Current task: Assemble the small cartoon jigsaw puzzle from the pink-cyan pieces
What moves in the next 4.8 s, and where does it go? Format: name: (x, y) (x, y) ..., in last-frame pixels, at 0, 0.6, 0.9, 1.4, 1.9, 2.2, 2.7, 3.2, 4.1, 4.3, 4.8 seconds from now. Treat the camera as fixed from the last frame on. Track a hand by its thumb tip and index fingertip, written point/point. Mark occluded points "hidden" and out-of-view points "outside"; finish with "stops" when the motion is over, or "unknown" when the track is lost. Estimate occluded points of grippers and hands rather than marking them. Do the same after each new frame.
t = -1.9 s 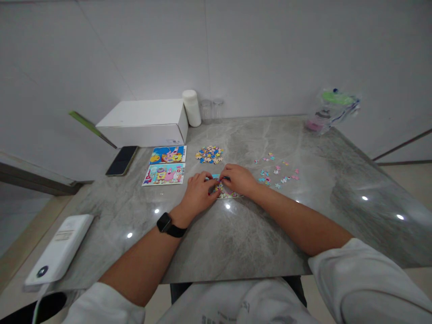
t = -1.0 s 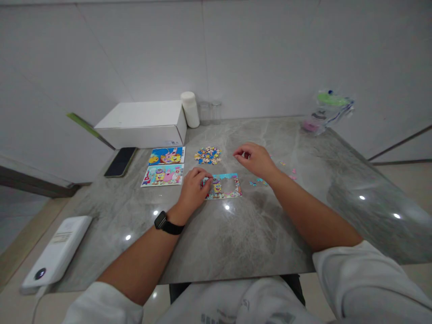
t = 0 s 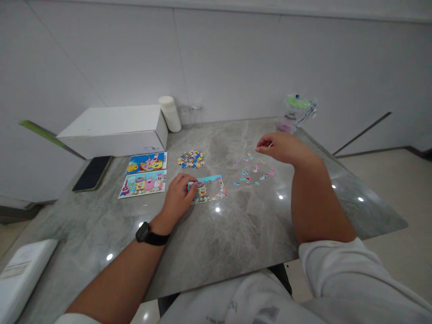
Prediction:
cyan jigsaw piece: (237, 184) (237, 184) (237, 184) (237, 184) (237, 184) (237, 184) (237, 184) (237, 184) (234, 180) (221, 168) (197, 179)
left hand: (196, 183)/(197, 183) (198, 184)/(200, 185) (199, 184)/(200, 185) (198, 184)/(199, 185) (198, 184)/(199, 183) (198, 184)/(199, 183) (199, 185)/(199, 184) (198, 184)/(199, 183) (182, 176)/(183, 171) (183, 176)/(186, 174) (194, 180)/(194, 181)
right hand: (256, 150)/(259, 150) (263, 160)/(261, 162) (272, 156)/(269, 154) (275, 160)/(272, 157) (275, 160)/(271, 157) (260, 166)/(258, 166) (256, 173)/(255, 172) (258, 173)/(256, 171) (237, 182)/(233, 182) (223, 173)/(218, 168) (200, 183)/(198, 177)

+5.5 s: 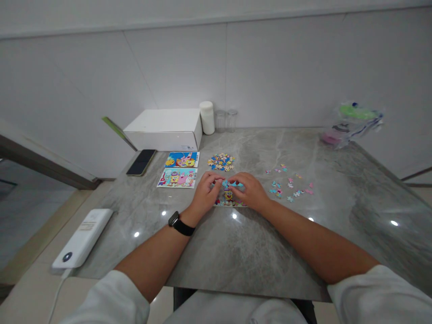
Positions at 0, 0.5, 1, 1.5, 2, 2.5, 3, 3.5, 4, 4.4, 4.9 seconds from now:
left hand: (220, 180)/(223, 180) (224, 187)/(225, 181) (219, 188)/(221, 183) (219, 190)/(221, 185) (221, 191)/(223, 187) (222, 191)/(223, 187) (222, 190)/(223, 187) (213, 181)/(219, 178) (219, 188)/(223, 187) stops

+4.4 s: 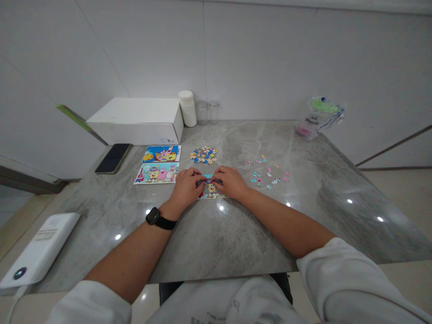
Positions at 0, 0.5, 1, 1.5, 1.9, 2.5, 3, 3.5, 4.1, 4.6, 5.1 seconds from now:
left hand: (204, 182)/(207, 180) (203, 182)/(206, 181) (201, 180)/(206, 178) (198, 176)/(203, 175) stops
right hand: (214, 183)/(211, 182) (212, 183)/(210, 180) (213, 183)/(210, 182) (216, 178)/(212, 176) (216, 176)/(212, 170) (280, 154)/(277, 150) (281, 161)/(278, 158) (295, 166)/(290, 165) (286, 172)/(282, 172) (279, 172)/(274, 171) (264, 183)/(261, 183)

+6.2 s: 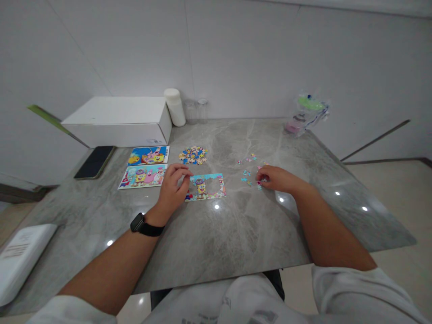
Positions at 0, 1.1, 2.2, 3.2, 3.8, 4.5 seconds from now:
pink jigsaw piece with red spot: (259, 178) (201, 182) (209, 179) (214, 172) (231, 159) (233, 171)
left hand: (187, 176)/(191, 177) (199, 181)/(197, 185) (199, 181)/(198, 185) (186, 174)/(192, 171) (190, 179)/(194, 173) (191, 179)/(195, 173)
right hand: (262, 183)/(259, 184) (203, 183)/(206, 181) (210, 181)/(206, 178) (217, 172)/(216, 170) (234, 158)/(232, 158) (249, 160)/(248, 160)

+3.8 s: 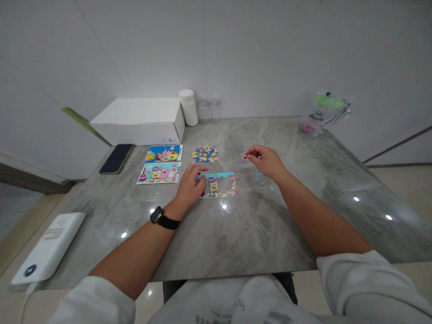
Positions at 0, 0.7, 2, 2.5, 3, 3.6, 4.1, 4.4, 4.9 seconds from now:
pink jigsaw piece with red spot: (244, 157) (246, 170) stops
pale pink-cyan jigsaw piece: (261, 159) (260, 159) (250, 163) (210, 165) (210, 167) (206, 173) (203, 180) stops
left hand: (203, 177)/(207, 171) (204, 177)/(208, 171) (193, 167)/(198, 168) (200, 169)/(200, 170) (204, 172)/(203, 173) (204, 172)/(203, 175) (197, 170)/(201, 172) (199, 174)/(202, 175) (200, 177)/(202, 177)
right hand: (247, 157)/(245, 157) (262, 159)/(261, 160) (249, 171)/(251, 168) (211, 170)/(211, 168) (212, 173)/(209, 168) (210, 177)/(207, 175) (207, 181)/(205, 181) (205, 182)/(204, 182) (209, 180)/(206, 180)

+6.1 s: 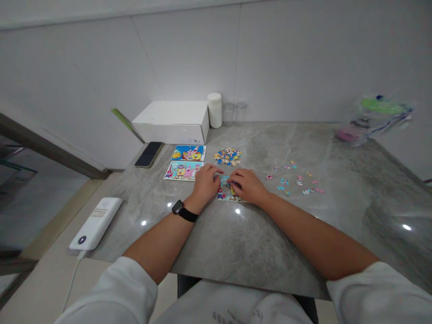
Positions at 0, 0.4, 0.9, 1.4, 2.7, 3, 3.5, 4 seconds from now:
light pink jigsaw piece: (294, 167) (294, 167) (294, 167) (294, 167) (286, 165) (284, 166) (274, 154) (268, 158)
right hand: (231, 184)/(227, 183) (237, 178)/(234, 177) (305, 131)/(307, 128) (304, 158)/(304, 158) (287, 167)/(285, 165) (287, 170)/(284, 167) (274, 156)/(275, 156) (267, 159)/(268, 156)

